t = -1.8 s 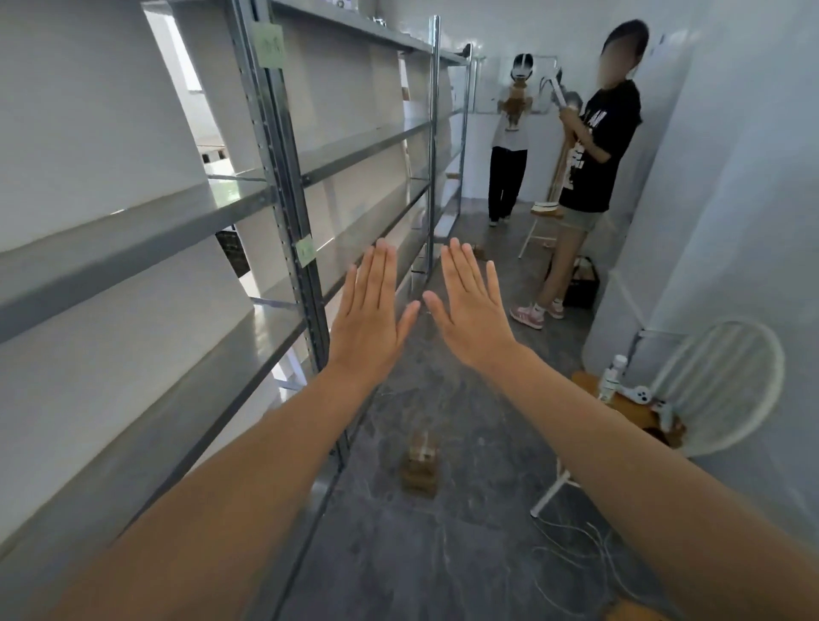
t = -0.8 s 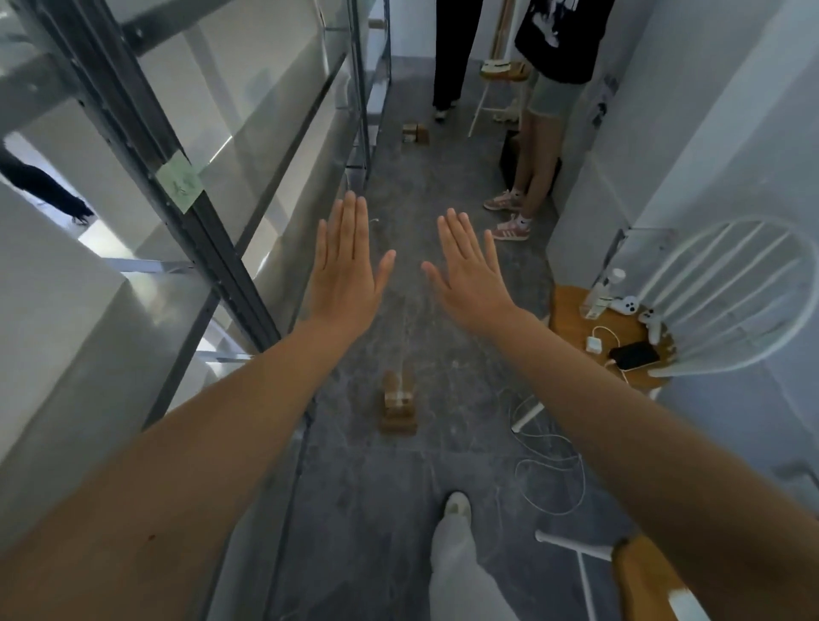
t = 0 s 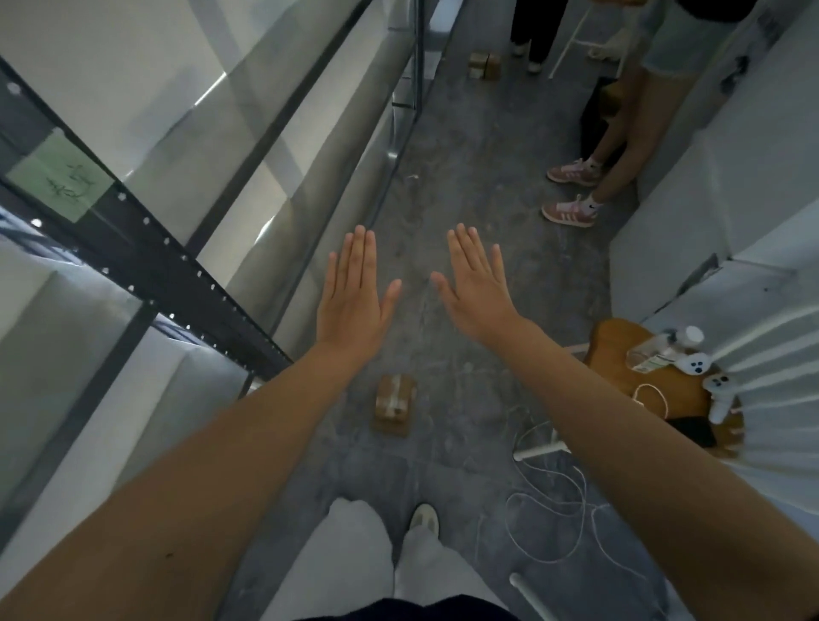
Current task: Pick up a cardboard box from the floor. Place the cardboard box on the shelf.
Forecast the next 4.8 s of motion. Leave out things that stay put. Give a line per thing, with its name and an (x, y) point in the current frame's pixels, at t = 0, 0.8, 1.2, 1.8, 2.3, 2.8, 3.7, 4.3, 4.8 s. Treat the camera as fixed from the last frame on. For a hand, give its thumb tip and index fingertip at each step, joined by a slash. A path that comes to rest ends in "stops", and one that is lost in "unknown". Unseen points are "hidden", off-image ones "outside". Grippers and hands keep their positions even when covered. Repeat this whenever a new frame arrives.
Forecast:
small taped cardboard box with green note: (394, 397) (394, 397) (394, 397) (394, 397) (393, 397) (381, 345) (321, 176) (124, 167) outside
left hand: (396, 281)/(364, 234) (363, 307)/(347, 286) (369, 347)/(355, 333) (372, 380)/(371, 388) (370, 385)/(376, 402) (354, 339)/(363, 348) (337, 239)/(265, 176) (177, 250)/outside (17, 337)/outside
right hand: (438, 271)/(456, 231) (398, 303)/(415, 285) (402, 341)/(411, 329) (413, 383)/(424, 385) (408, 380)/(408, 384) (404, 325)/(403, 331) (353, 95)/(327, 122) (202, 29)/(156, 84) (68, 208)/(6, 130)

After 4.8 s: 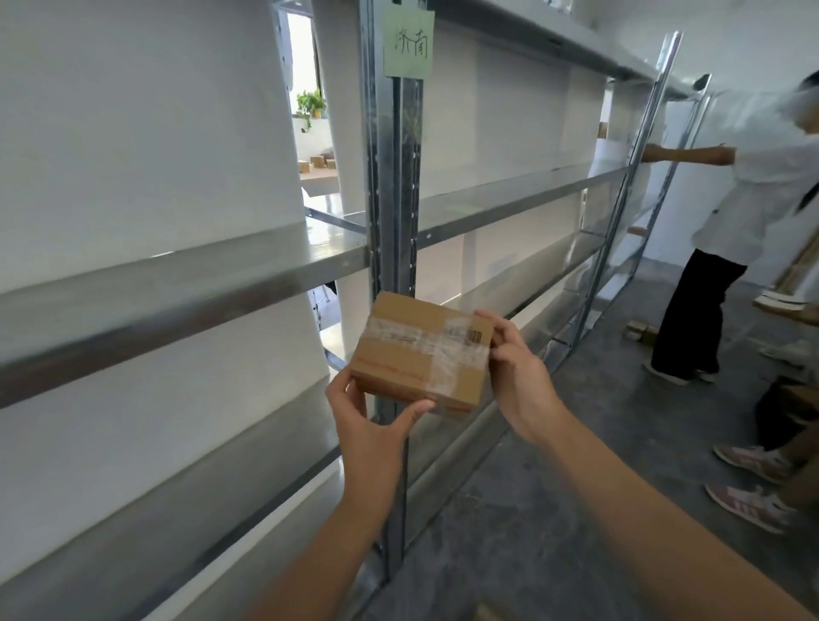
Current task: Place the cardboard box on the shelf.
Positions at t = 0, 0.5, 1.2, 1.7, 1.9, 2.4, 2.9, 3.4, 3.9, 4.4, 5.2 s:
small taped cardboard box with green note: (421, 353) (413, 366) (402, 364) (395, 374) (403, 364) (411, 362) (410, 388) (414, 387) (414, 380) (418, 402) (412, 404)
left hand: (438, 408)/(365, 363) (358, 398)/(364, 403) (372, 365)/(350, 357) (347, 383)/(352, 382) (348, 385)/(370, 382) (354, 372)/(356, 350) (348, 370)/(363, 353) (368, 379)/(369, 351) (354, 374)/(373, 351) (365, 412)/(370, 367) (353, 378)/(375, 375)
right hand: (486, 359)/(470, 321) (476, 359)/(463, 339) (465, 353)/(456, 343) (464, 353)/(429, 362) (449, 352)/(430, 347) (462, 355)/(430, 357) (455, 361)/(418, 373) (457, 350)/(421, 359) (454, 373)/(441, 339) (465, 364)/(448, 376) (448, 405)/(452, 361)

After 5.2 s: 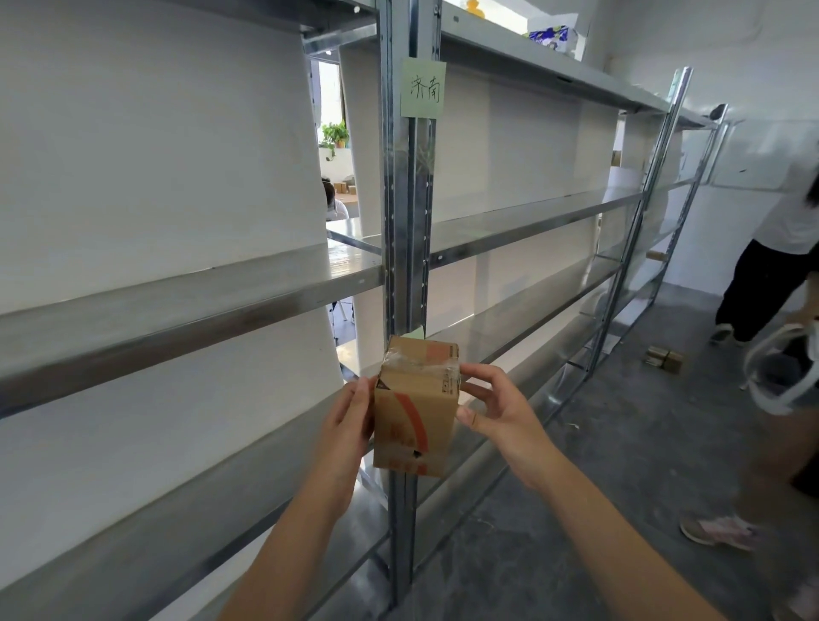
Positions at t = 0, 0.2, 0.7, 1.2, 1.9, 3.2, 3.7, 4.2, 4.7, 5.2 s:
small taped cardboard box with green note: (417, 406) (418, 398) (394, 403) (396, 406) (408, 400) (375, 373) (327, 392) (255, 506) outside hidden
left hand: (365, 381)/(386, 381) (374, 386)/(383, 383) (382, 412)/(371, 380) (352, 392)/(341, 384) (383, 412)/(353, 375) (350, 404)/(307, 365) (249, 435)/(236, 389) (148, 595)/(140, 529) outside unknown
right hand: (452, 411)/(457, 370) (451, 413)/(456, 369) (421, 400)/(433, 357) (443, 391)/(439, 371) (450, 383)/(443, 358) (436, 375)/(424, 356) (392, 390)/(382, 358) (342, 468)/(313, 445) outside/(43, 616) unknown

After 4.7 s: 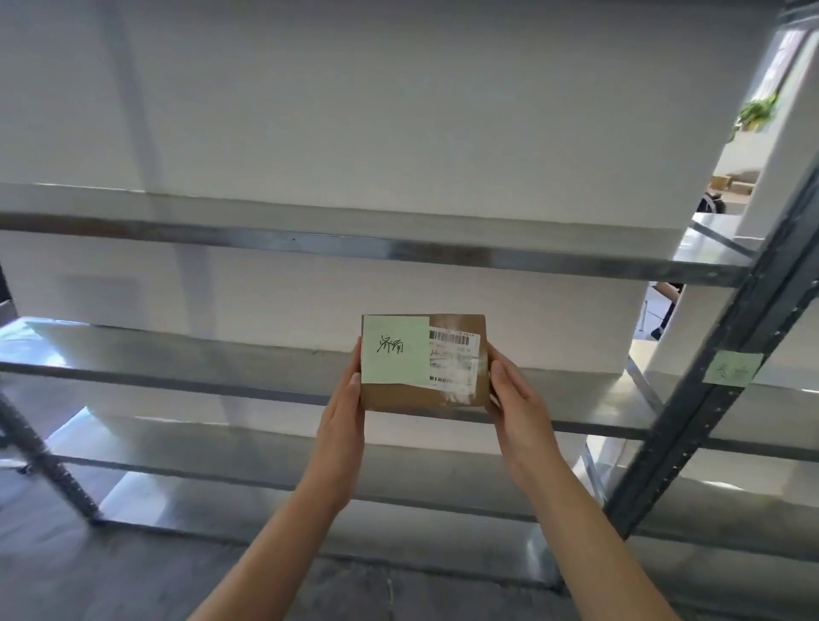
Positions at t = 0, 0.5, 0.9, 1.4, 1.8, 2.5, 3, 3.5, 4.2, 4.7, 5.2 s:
small taped cardboard box with green note: (425, 362) (177, 359) outside outside outside outside outside outside outside outside outside
left hand: (359, 368)/(369, 340) (28, 391)/(52, 353) outside outside outside outside outside outside outside outside outside
right hand: (492, 363)/(476, 341) (188, 342)/(174, 322) outside outside outside outside outside outside outside outside outside

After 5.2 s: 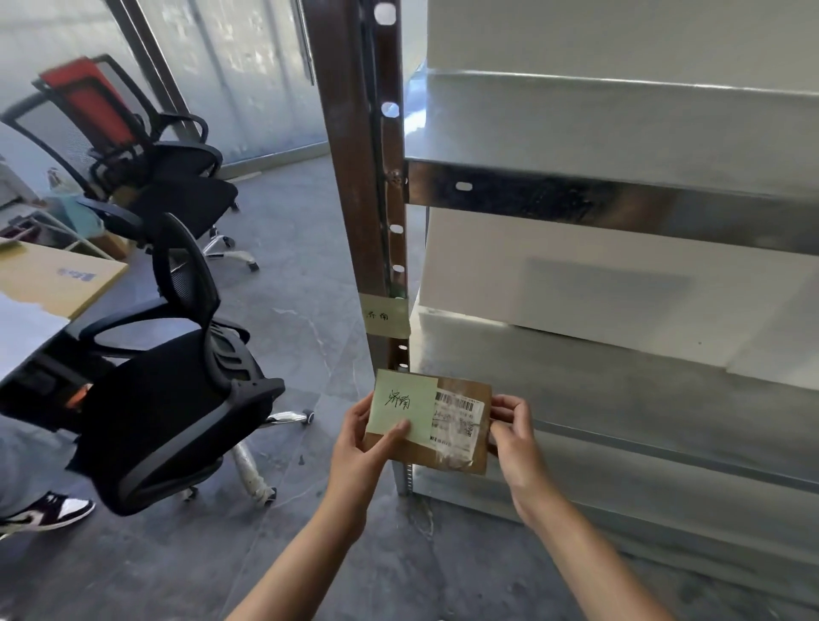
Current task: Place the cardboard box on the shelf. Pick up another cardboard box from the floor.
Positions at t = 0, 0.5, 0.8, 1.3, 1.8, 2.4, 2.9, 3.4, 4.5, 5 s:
small taped cardboard box with green note: (429, 421) (492, 398) (501, 370) (494, 359) (494, 360) (505, 354) (505, 354) (505, 354) hidden hidden
left hand: (408, 427)/(386, 397) (440, 384)/(457, 372) (459, 362)/(472, 346) (464, 351)/(469, 337) (458, 341)/(463, 337) (513, 350)/(509, 309) (770, 581)/(778, 488) outside unknown
right hand: (488, 420)/(486, 403) (564, 406)/(557, 385) (573, 375)/(566, 357) (564, 361)/(557, 344) (562, 371)/(548, 356) (608, 368)/(624, 342) outside unknown

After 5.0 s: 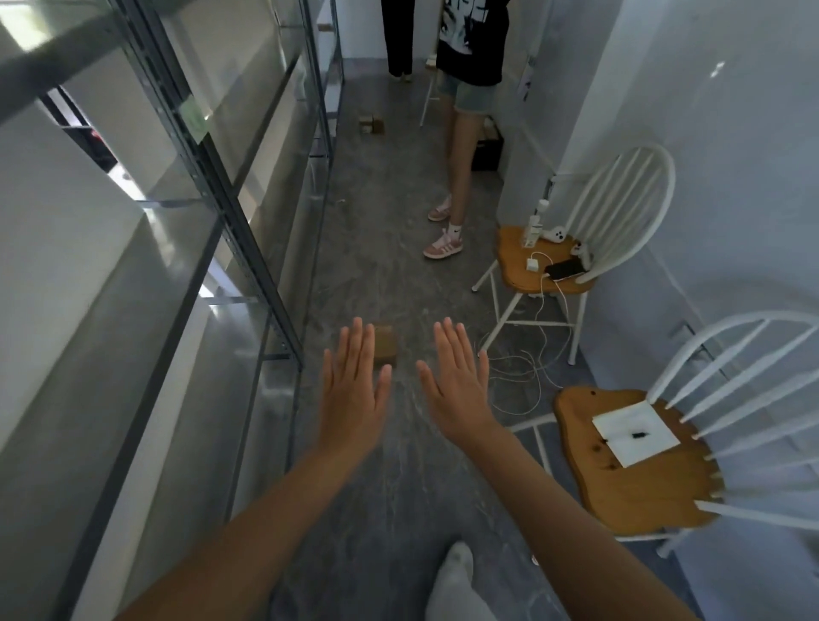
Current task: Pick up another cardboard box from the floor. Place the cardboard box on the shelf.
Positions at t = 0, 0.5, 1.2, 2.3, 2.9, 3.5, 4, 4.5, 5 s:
larger plain cardboard box: (380, 344) (380, 344) (380, 344) (380, 344) (380, 344) (379, 347) (368, 332) (352, 232) (320, 108)
left hand: (385, 365)/(364, 325) (401, 261)/(383, 238) (408, 213)/(391, 197) (355, 270)/(343, 272) (366, 320)/(356, 323) (374, 359)/(377, 366) (359, 340)/(350, 343) (333, 248)/(322, 233) (292, 106)/(285, 87)
right hand: (423, 358)/(441, 322) (438, 250)/(445, 229) (440, 210)/(444, 197) (390, 253)/(388, 250) (391, 301)/(387, 299) (376, 320)/(378, 322) (375, 303)/(376, 310) (371, 202)/(369, 208) (355, 95)/(339, 88)

